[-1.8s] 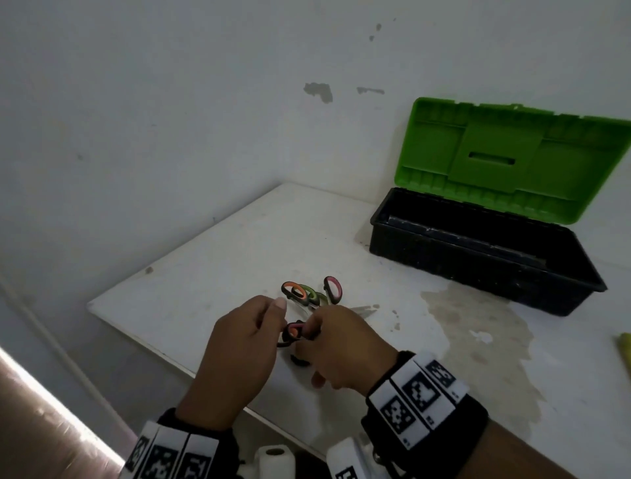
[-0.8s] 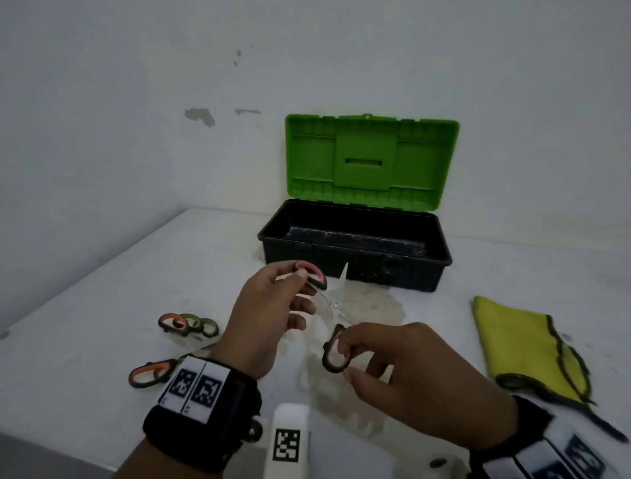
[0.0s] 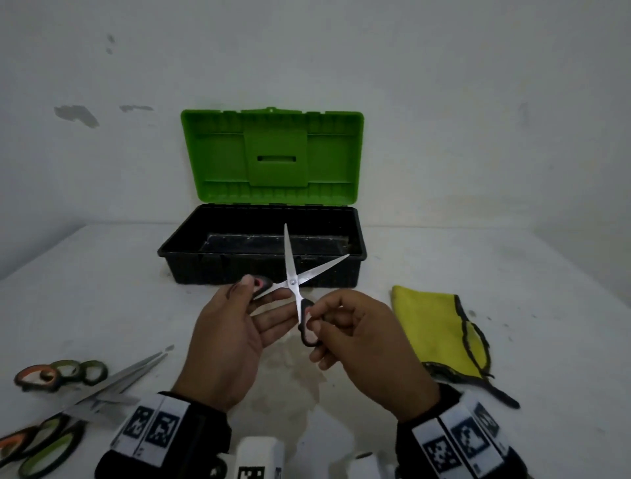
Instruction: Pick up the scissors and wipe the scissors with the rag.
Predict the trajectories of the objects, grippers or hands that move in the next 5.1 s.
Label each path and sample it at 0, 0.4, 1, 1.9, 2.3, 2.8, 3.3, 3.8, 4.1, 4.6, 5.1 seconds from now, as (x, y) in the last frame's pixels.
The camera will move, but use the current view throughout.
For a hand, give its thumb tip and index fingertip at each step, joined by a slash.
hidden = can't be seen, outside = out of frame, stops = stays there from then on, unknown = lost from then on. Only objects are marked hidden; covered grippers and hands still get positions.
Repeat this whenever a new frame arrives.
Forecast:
pink and black handled scissors: (293, 282) (310, 281) (317, 281) (298, 243) (295, 223) (305, 215) (301, 219) (305, 219) (308, 219) (303, 220) (301, 224)
yellow rag with dark trim: (441, 333) (441, 333) (424, 338) (381, 286) (349, 267) (331, 268) (336, 267) (333, 295) (329, 287) (333, 277) (348, 267)
left hand: (248, 276)/(268, 282) (268, 273)/(285, 280) (279, 275)/(295, 282) (255, 241)/(269, 246) (251, 221)/(267, 225) (264, 207)/(278, 215) (259, 209)/(273, 215) (268, 212)/(280, 217) (266, 210)/(279, 215) (258, 212)/(274, 216) (254, 215)/(269, 221)
right hand: (317, 324)/(313, 319) (413, 331)/(430, 321) (396, 297)/(425, 308) (387, 234)/(401, 250) (330, 217)/(331, 213) (319, 211)/(317, 210) (328, 209)/(324, 208) (317, 214)/(314, 217) (325, 211)/(324, 214) (333, 207)/(331, 209) (347, 205)/(345, 207)

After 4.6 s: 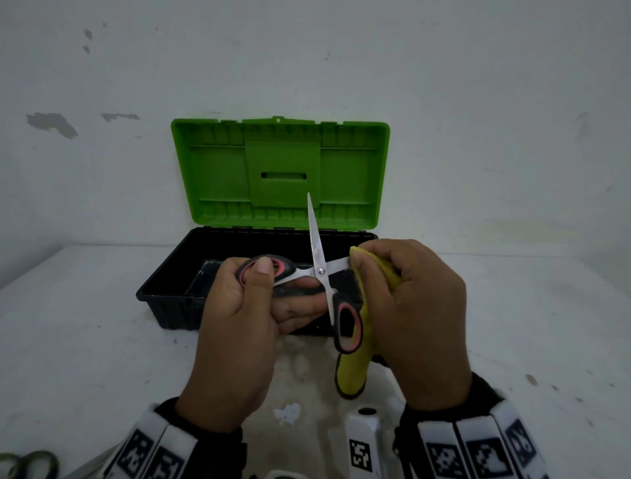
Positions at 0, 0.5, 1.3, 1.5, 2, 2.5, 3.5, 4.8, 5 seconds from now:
pink and black handled scissors: (320, 271) (317, 277) (279, 331) (287, 340) (281, 341) (286, 361) (281, 339) (300, 346) (301, 349)
yellow rag with dark trim: (359, 346) (379, 331) (353, 442) (361, 416) (390, 411) (347, 465) (383, 405) (329, 446) (332, 462)
left hand: (259, 261)/(281, 266) (254, 267)/(275, 273) (196, 325)/(231, 319) (202, 331)/(235, 331) (200, 329)/(232, 331) (216, 346)/(241, 351) (208, 328)/(237, 329) (223, 329)/(253, 331) (218, 334)/(252, 335)
right hand: (361, 254)/(359, 256) (381, 251)/(378, 254) (336, 317)/(330, 319) (368, 314)/(363, 320) (394, 313)/(386, 317) (332, 325)/(326, 337) (384, 306)/(377, 310) (339, 331)/(334, 331) (335, 335)/(329, 331)

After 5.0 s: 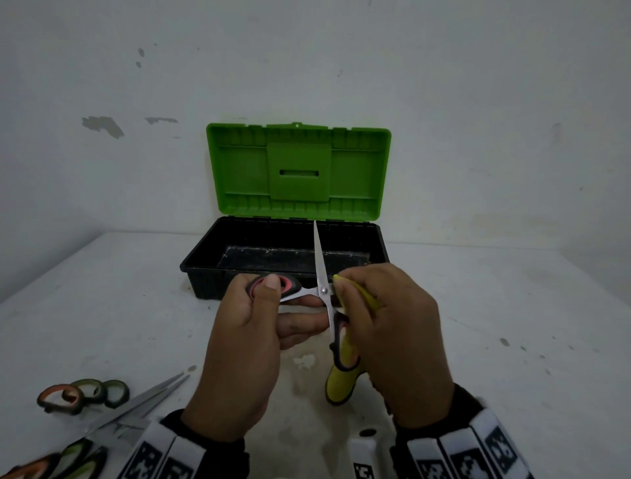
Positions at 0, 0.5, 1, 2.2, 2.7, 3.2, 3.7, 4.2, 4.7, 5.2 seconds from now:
pink and black handled scissors: (323, 290) (324, 293) (304, 276) (281, 287) (297, 316) (304, 317) (301, 318) (305, 324) (300, 327) (298, 323)
yellow rag with dark trim: (345, 365) (372, 347) (367, 379) (400, 374) (323, 372) (328, 369) (329, 371) (347, 364) (349, 364) (358, 359)
left hand: (266, 277)/(288, 281) (267, 278)/(289, 285) (256, 257)/(272, 266) (252, 251)/(266, 280) (282, 268)/(283, 312) (286, 275)/(289, 314) (285, 274)/(290, 309) (287, 280)/(296, 311) (284, 280)/(295, 311) (283, 283)/(292, 312)
right hand: (347, 283)/(343, 281) (376, 274)/(374, 276) (350, 303)/(350, 311) (391, 291)/(389, 304) (309, 301)/(313, 292) (319, 302)/(318, 297) (314, 302)/(317, 300) (332, 289)/(336, 293) (328, 299)/(333, 301) (338, 286)/(338, 292)

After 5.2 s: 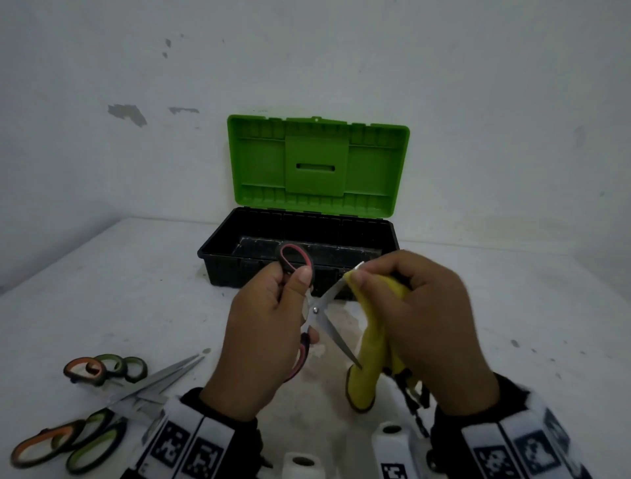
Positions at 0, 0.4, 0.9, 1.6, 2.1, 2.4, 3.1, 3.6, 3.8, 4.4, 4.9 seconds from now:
pink and black handled scissors: (315, 309) (318, 313) (318, 314) (315, 314) (313, 318) (312, 321) (313, 322) (312, 328) (309, 327) (352, 314) (332, 280)
yellow rag with dark trim: (374, 346) (362, 355) (357, 368) (350, 362) (350, 351) (369, 350) (399, 333) (396, 343) (405, 344) (391, 395) (378, 392)
left hand: (303, 270)/(310, 299) (320, 280)/(326, 286) (316, 279)/(322, 288) (297, 268)/(303, 309) (298, 272)/(313, 306) (299, 271)/(309, 320) (299, 277)/(308, 319) (299, 285)/(305, 321) (307, 283)/(312, 307) (347, 328)/(329, 328) (312, 290)/(305, 290)
right hand: (356, 276)/(356, 281) (339, 285)/(341, 289) (333, 288)/(338, 295) (344, 284)/(348, 284) (340, 291)/(340, 293) (358, 276)/(358, 278) (384, 261)/(384, 264) (380, 274)/(378, 277) (396, 273)/(393, 279) (351, 286)/(360, 330) (381, 283)/(389, 329)

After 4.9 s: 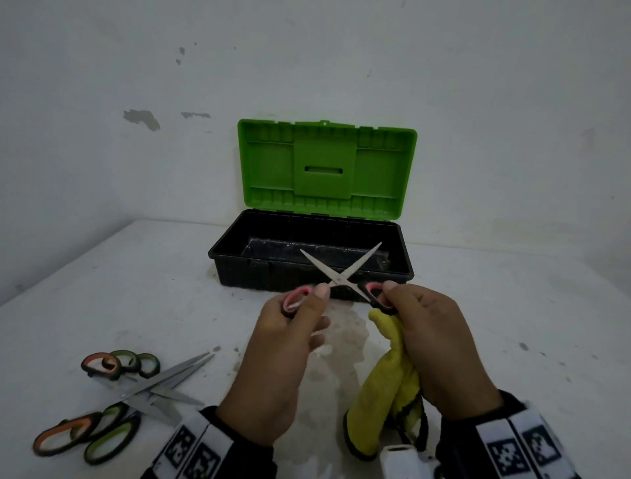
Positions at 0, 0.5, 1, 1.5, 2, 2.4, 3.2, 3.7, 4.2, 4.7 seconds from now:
pink and black handled scissors: (340, 279) (324, 275) (320, 276) (342, 291) (341, 295) (336, 297) (327, 298) (345, 304) stops
yellow rag with dark trim: (385, 390) (365, 393) (411, 350) (376, 369) (373, 373) (377, 362) (411, 332) (385, 343) (411, 330) (386, 360)
left hand: (321, 288)/(314, 290) (296, 281)/(318, 275) (287, 282)/(313, 285) (310, 295)/(332, 295) (308, 299)/(331, 298) (303, 303)/(326, 302) (293, 303)/(317, 304) (314, 313)/(329, 309) (315, 311)/(329, 309) (309, 304)/(328, 309)
right hand: (388, 283)/(397, 329) (374, 293)/(355, 320) (406, 283)/(403, 292) (361, 282)/(362, 278) (358, 286)/(359, 287) (372, 275)/(376, 281) (410, 261)/(410, 269) (381, 277)/(382, 281) (411, 263)/(411, 272) (375, 291)/(379, 294)

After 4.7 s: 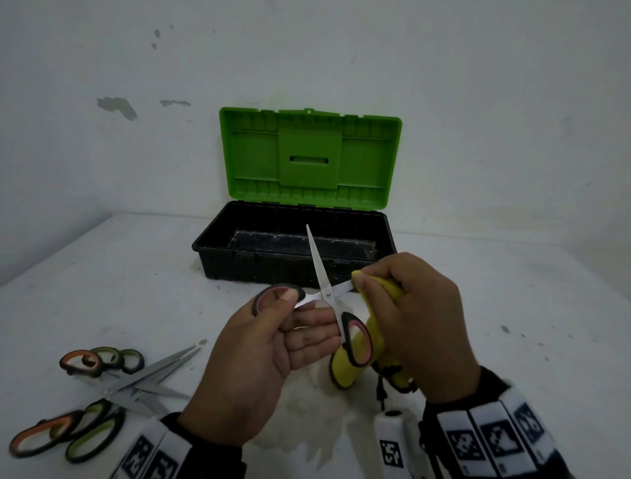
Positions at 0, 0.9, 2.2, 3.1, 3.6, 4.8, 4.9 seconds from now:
pink and black handled scissors: (328, 293) (328, 291) (327, 292) (325, 294) (328, 296) (287, 284) (282, 288)
yellow rag with dark trim: (373, 346) (352, 354) (381, 340) (404, 327) (410, 330) (338, 405) (334, 406)
left hand: (294, 293)/(313, 298) (291, 290)/(312, 298) (291, 290)/(313, 300) (289, 291)/(310, 302) (291, 299)/(306, 300) (267, 265)/(283, 283) (262, 262)/(281, 282)
right hand: (361, 279)/(364, 281) (354, 279)/(352, 280) (376, 270)/(375, 271) (398, 253)/(394, 261) (407, 267)/(401, 278) (303, 332)/(295, 339) (295, 340)/(286, 346)

